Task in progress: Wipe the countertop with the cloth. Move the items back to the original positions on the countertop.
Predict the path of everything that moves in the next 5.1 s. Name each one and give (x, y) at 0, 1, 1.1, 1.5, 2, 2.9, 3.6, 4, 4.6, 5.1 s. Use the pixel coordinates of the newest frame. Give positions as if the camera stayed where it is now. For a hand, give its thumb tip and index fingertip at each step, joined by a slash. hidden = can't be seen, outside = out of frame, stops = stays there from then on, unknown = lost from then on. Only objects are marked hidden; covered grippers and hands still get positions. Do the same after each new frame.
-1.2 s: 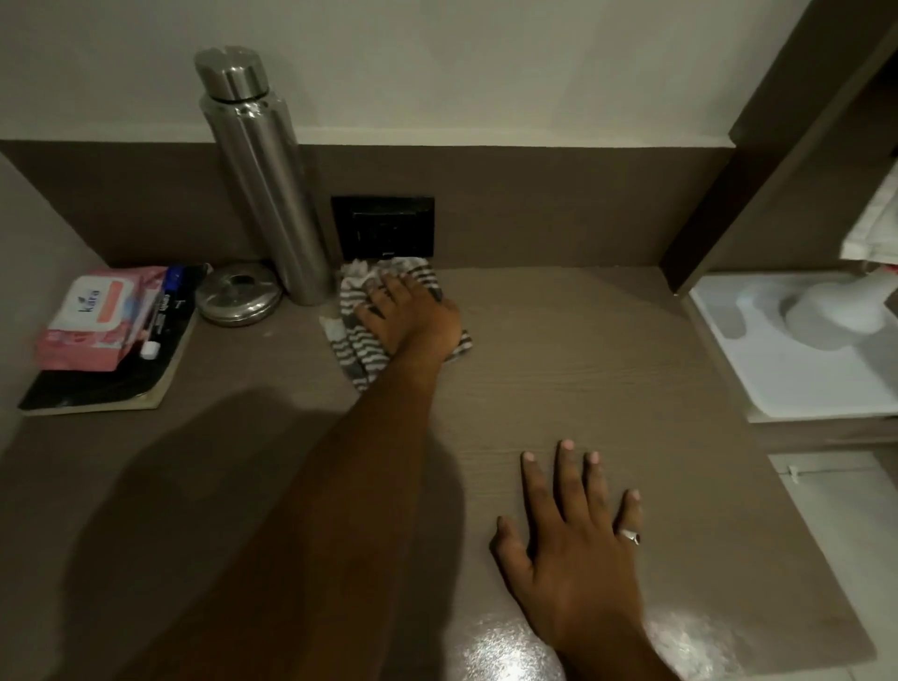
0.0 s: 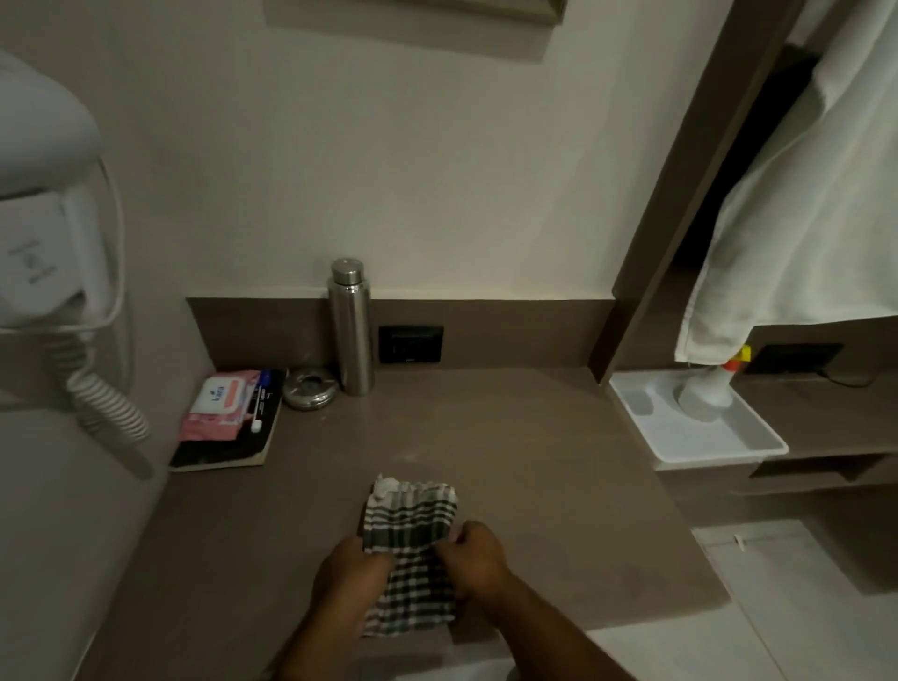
black and white checkered cloth: (410, 553) (644, 424) (647, 423) (666, 413) stops
stainless steel bottle: (352, 330) (352, 330) (352, 330) (352, 330) (352, 330) (349, 329) (493, 348) (570, 376) (577, 381) (577, 381)
right hand: (443, 542)/(453, 549) (692, 430)/(689, 431) (692, 426)/(686, 427) (706, 406)/(698, 407) (552, 415)/(551, 421) (322, 306)/(355, 280) (479, 313)/(506, 289) (563, 338)/(593, 320) (551, 308)/(589, 288) (330, 368)/(340, 379)

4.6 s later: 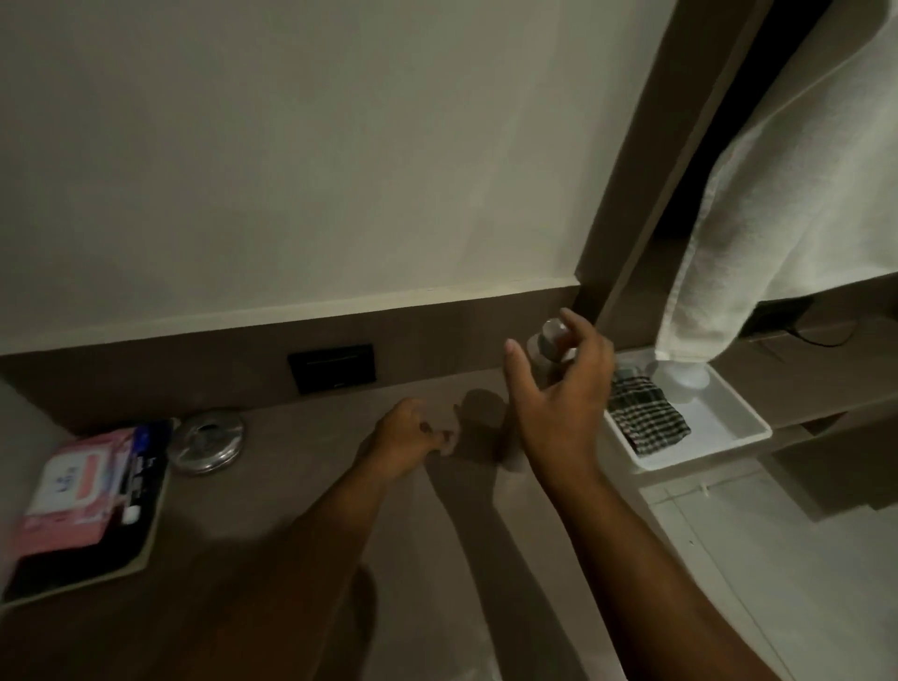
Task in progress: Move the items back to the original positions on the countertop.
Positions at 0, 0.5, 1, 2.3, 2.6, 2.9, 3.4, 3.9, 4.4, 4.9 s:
round steel ashtray: (206, 441) (204, 443) (223, 475) (211, 517) stops
pink wet wipes pack: (76, 490) (76, 490) (76, 490) (105, 453) (328, 430) (398, 469) (377, 476) stops
marker with blue cap: (136, 475) (136, 475) (136, 475) (223, 454) (434, 499) (483, 558) stops
black paperback book: (93, 531) (93, 531) (93, 531) (93, 531) (93, 531) (93, 531) (93, 531) (101, 501) (86, 502) (297, 655)
left hand: (459, 439)/(431, 403) (183, 445)/(182, 446) (199, 489)/(190, 471) (133, 474)/(75, 453) (327, 468)/(302, 405) (386, 499)/(384, 439) (277, 485)/(250, 440) (50, 578)/(51, 565) outside outside
right hand: (509, 344)/(560, 308) (229, 420)/(249, 427) (242, 458)/(263, 471) (196, 453)/(220, 470) (420, 508)/(430, 522) (479, 581)/(490, 588) (353, 507)/(358, 518) (100, 520)/(129, 512) (107, 512)/(127, 515) (340, 680)/outside

